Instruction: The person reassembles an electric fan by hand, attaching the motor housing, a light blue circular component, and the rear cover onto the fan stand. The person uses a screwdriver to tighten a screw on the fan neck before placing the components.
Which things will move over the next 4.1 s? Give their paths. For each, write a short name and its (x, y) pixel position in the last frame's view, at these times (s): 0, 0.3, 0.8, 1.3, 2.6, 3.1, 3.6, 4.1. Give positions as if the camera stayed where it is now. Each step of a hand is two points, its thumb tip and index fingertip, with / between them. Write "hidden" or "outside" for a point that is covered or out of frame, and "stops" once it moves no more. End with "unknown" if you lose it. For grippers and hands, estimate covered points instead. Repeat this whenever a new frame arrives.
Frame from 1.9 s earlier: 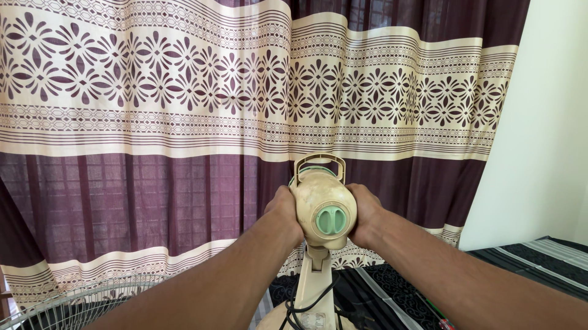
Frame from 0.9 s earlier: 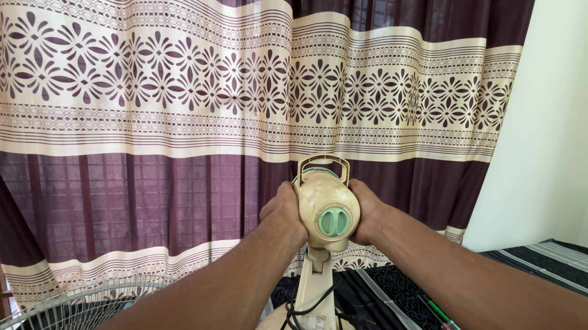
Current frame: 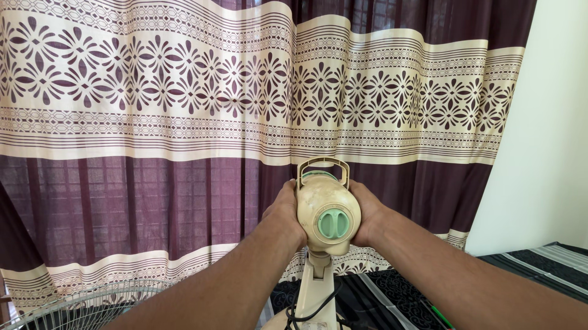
right hand: (331, 180)/(312, 191) (334, 183)/(314, 192) (334, 184)/(314, 191) (342, 186)/(321, 191) (347, 184)/(334, 188) (346, 188)/(328, 188) (340, 174)/(330, 183) (345, 164)/(324, 170)

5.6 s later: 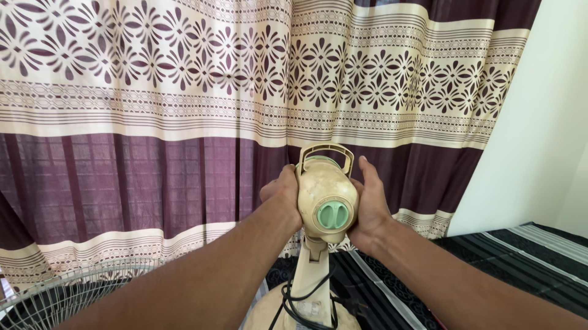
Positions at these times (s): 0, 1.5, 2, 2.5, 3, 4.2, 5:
cream fan motor housing with green knob: (327, 200) (325, 203) (329, 208) (322, 210) (318, 210) (319, 207) (320, 204)
left hand: (286, 166)/(302, 175) (283, 176)/(304, 179) (298, 184)/(308, 190) (293, 187)/(305, 194) (294, 185)/(307, 193) (336, 203)/(299, 179) (337, 196)/(303, 179)
right hand: (362, 160)/(329, 178) (368, 177)/(337, 187) (385, 186)/(347, 195) (344, 210)/(332, 208) (342, 218)/(330, 210) (337, 215)/(331, 211) (357, 194)/(348, 180)

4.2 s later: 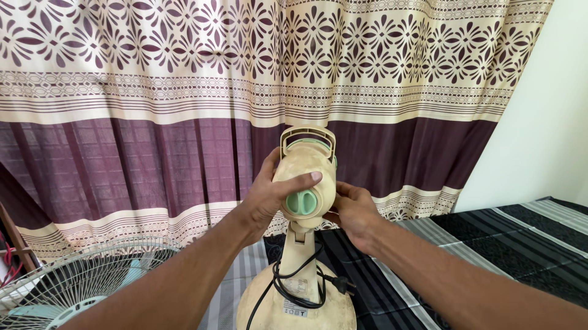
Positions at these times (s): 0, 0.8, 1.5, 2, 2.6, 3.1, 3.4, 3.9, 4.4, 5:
left hand: (315, 180)/(284, 155) (316, 173)/(289, 154) (315, 171)/(289, 153) (313, 170)/(290, 154) (317, 170)/(291, 152) (317, 167)/(293, 152) (319, 167)/(298, 152) (317, 166)/(293, 153) (320, 171)/(299, 152) (318, 172)/(302, 155)
right hand: (324, 191)/(320, 187) (344, 169)/(337, 155) (338, 165)/(327, 157) (349, 167)/(331, 164) (327, 194)/(336, 158) (329, 195)/(329, 176) (331, 193)/(330, 175) (329, 190)/(330, 180) (329, 197)/(327, 182) (325, 192)/(324, 182)

